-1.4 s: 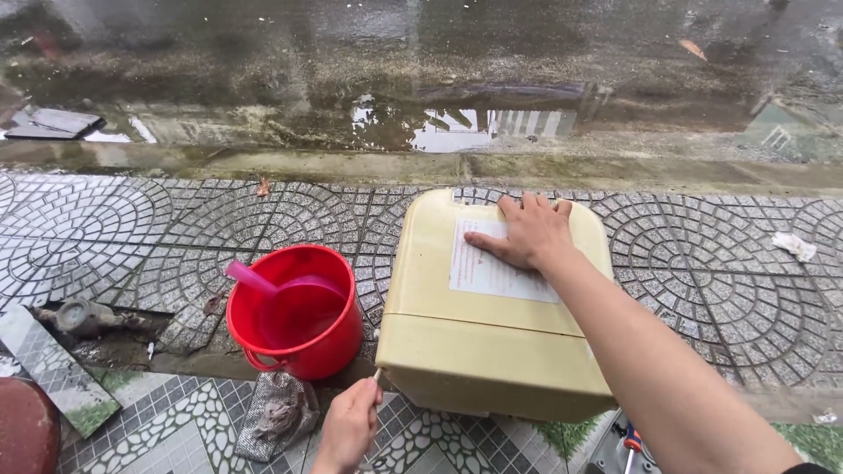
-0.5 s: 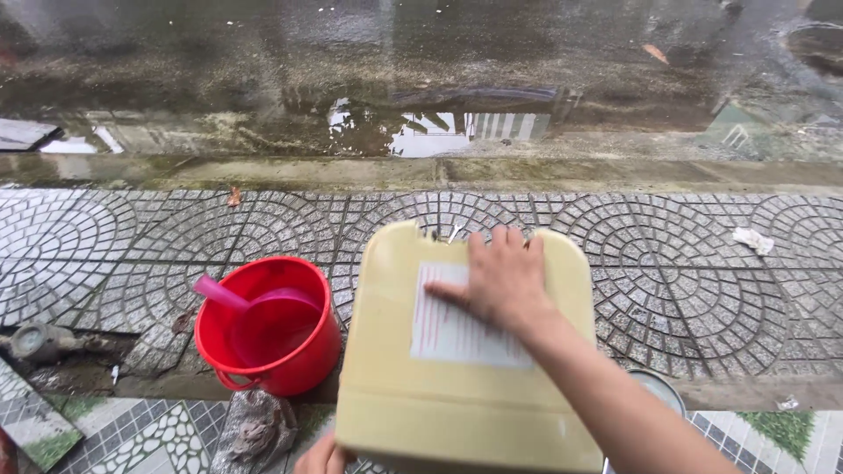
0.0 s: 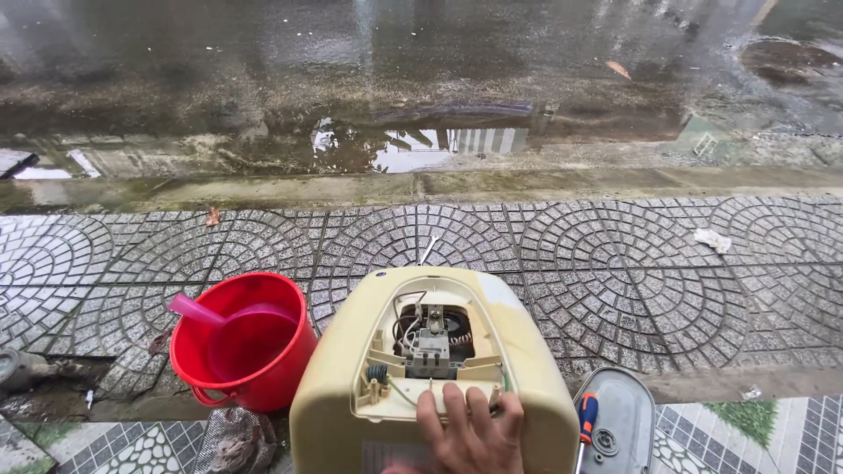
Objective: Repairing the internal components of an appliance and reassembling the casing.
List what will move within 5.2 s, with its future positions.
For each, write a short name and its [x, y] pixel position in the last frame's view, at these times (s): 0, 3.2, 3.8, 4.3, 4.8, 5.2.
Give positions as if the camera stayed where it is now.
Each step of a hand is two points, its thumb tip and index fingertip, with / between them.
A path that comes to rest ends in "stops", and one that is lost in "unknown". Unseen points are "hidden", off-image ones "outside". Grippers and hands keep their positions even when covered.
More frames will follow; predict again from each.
cream water heater: [435, 388] hidden hidden [450, 264] [426, 292] [422, 302]
small silver wrench: [428, 250] [428, 250] [431, 244] [432, 216] [365, 174] [349, 177]
left hand: [238, 450]/[251, 443] [404, 285]/[402, 282] [412, 268]/[405, 271] [429, 227]/[417, 225] [376, 186]/[358, 195] [358, 196]/[351, 213]

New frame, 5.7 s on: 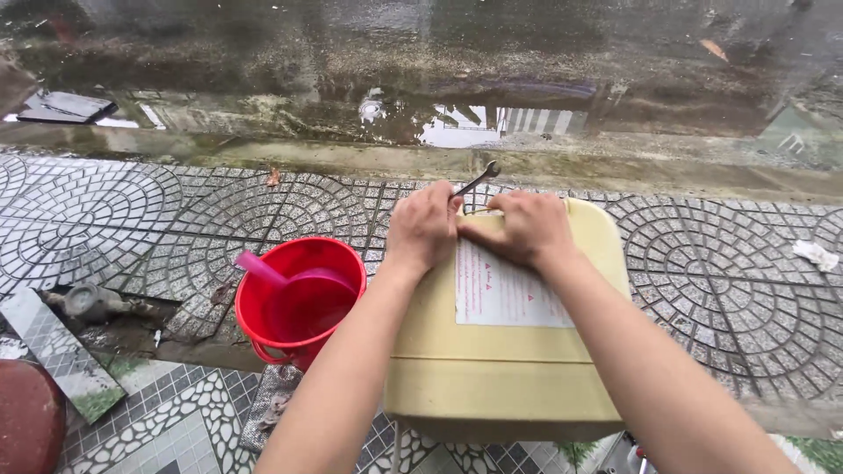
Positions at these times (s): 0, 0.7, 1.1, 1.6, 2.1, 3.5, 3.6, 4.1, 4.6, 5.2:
cream water heater: [507, 320] [499, 279] [499, 282] [502, 287] [500, 279] stops
small silver wrench: [466, 187] [440, 208] [361, 296] [399, 361] [420, 418] [397, 359] [412, 365] [399, 396] [389, 339] [385, 343]
white power cord: [396, 448] [396, 448] [396, 448] [398, 426] [419, 393] [449, 398] [465, 405] [469, 406] [473, 406] [476, 412]
left hand: [460, 200]/[446, 205] [438, 218]/[430, 220] [382, 311]/[381, 310] [413, 367]/[391, 392] [431, 430]/[419, 452] [426, 366]/[427, 379] [439, 371]/[442, 381] [419, 373]/[430, 399] [416, 331]/[418, 348] [408, 332]/[416, 351]
right hand: [471, 229]/[490, 212] [475, 245]/[499, 206] [481, 263]/[492, 230] [480, 274]/[494, 231] [475, 292]/[472, 263] [445, 352]/[429, 346] [426, 349]/[430, 351] [438, 382]/[452, 396] [442, 359]/[452, 376] [414, 357]/[415, 351]

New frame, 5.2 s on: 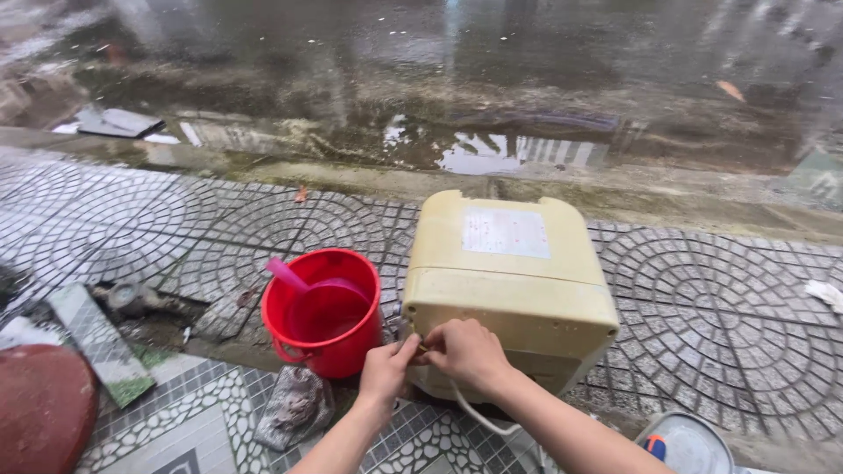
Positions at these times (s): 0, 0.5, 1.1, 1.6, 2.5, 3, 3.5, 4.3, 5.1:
small silver wrench: [395, 345] [395, 328] [366, 328] [368, 318] [367, 329] [373, 330] [382, 324] [376, 332] [374, 329]
left hand: [417, 337]/[423, 355] [417, 326]/[418, 337] [387, 322]/[387, 325] [388, 320]/[391, 325] [387, 324]/[391, 324] [389, 321]/[393, 323] [401, 318]/[399, 317] [396, 319]/[397, 312] [392, 320]/[397, 310]
right hand: [421, 357]/[422, 353] [421, 349]/[428, 352] [416, 346]/[427, 351] [420, 340]/[431, 331] [405, 335]/[414, 326] [407, 326]/[414, 318] stops

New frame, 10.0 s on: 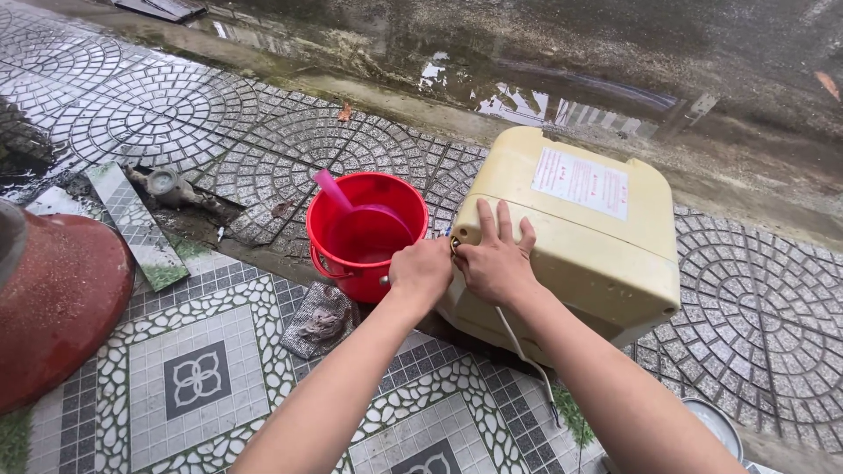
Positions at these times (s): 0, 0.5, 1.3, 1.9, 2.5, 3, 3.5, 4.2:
small silver wrench: [419, 265] [430, 259] [431, 264] [424, 268] [431, 266] [429, 264] [415, 254] [419, 236]
white power cord: [523, 355] [525, 356] [522, 355] [505, 358] [522, 355] [524, 356] stops
left hand: [444, 251]/[447, 257] [447, 253]/[452, 264] [447, 252]/[447, 256] [442, 258]/[449, 248] [446, 252]/[448, 253] [447, 252]/[449, 250] [430, 257]/[433, 256] [460, 232]/[448, 230]

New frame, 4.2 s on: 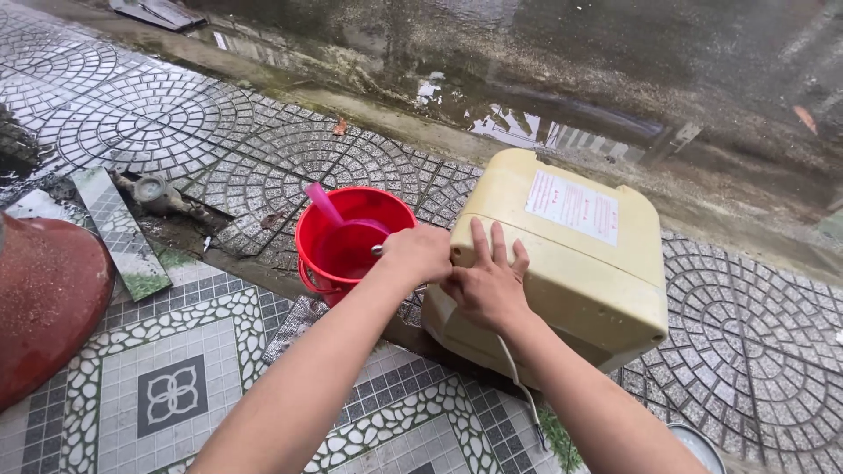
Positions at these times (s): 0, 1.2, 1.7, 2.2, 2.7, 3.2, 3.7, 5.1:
small silver wrench: [408, 254] [427, 284] stops
white power cord: [516, 378] [508, 389] [511, 388] [516, 386] [508, 393] [484, 395] [468, 397] [454, 396]
left hand: [450, 251]/[438, 248] [451, 281]/[453, 293] [451, 277]/[453, 285] [450, 273]/[447, 283] [452, 268]/[450, 279] [451, 269]/[451, 280] [449, 270]/[450, 281] [448, 262]/[451, 264]
right hand: [440, 286]/[447, 275] [447, 297]/[445, 287] [451, 299]/[448, 289] [450, 300]/[452, 291] [452, 298]/[455, 289] [450, 297]/[455, 289] [447, 288]/[455, 288] [450, 283]/[454, 285]

